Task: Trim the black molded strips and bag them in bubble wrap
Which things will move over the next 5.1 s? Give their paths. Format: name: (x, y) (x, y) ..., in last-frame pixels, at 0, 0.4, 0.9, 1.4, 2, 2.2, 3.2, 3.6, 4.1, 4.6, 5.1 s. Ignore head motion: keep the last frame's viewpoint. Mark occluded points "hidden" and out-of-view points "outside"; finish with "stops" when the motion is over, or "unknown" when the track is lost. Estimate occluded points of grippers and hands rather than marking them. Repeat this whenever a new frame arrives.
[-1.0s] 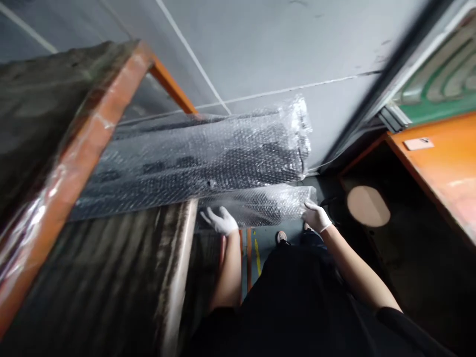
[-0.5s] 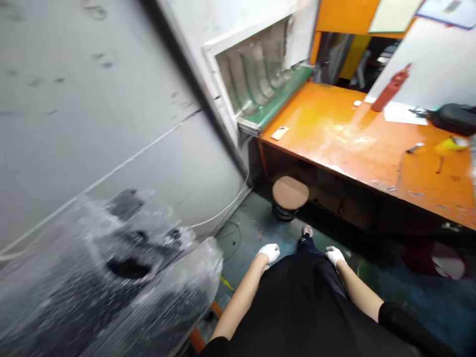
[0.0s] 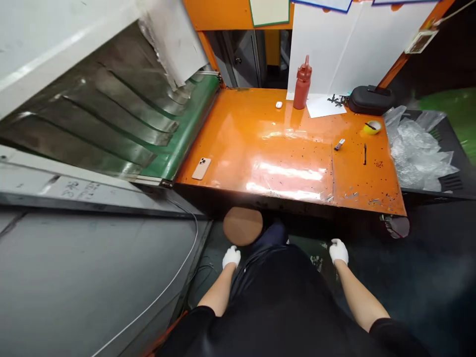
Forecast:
orange and black utility knife: (365, 154) (365, 154) (365, 154) (320, 154) (264, 153) (270, 149) (280, 148) stops

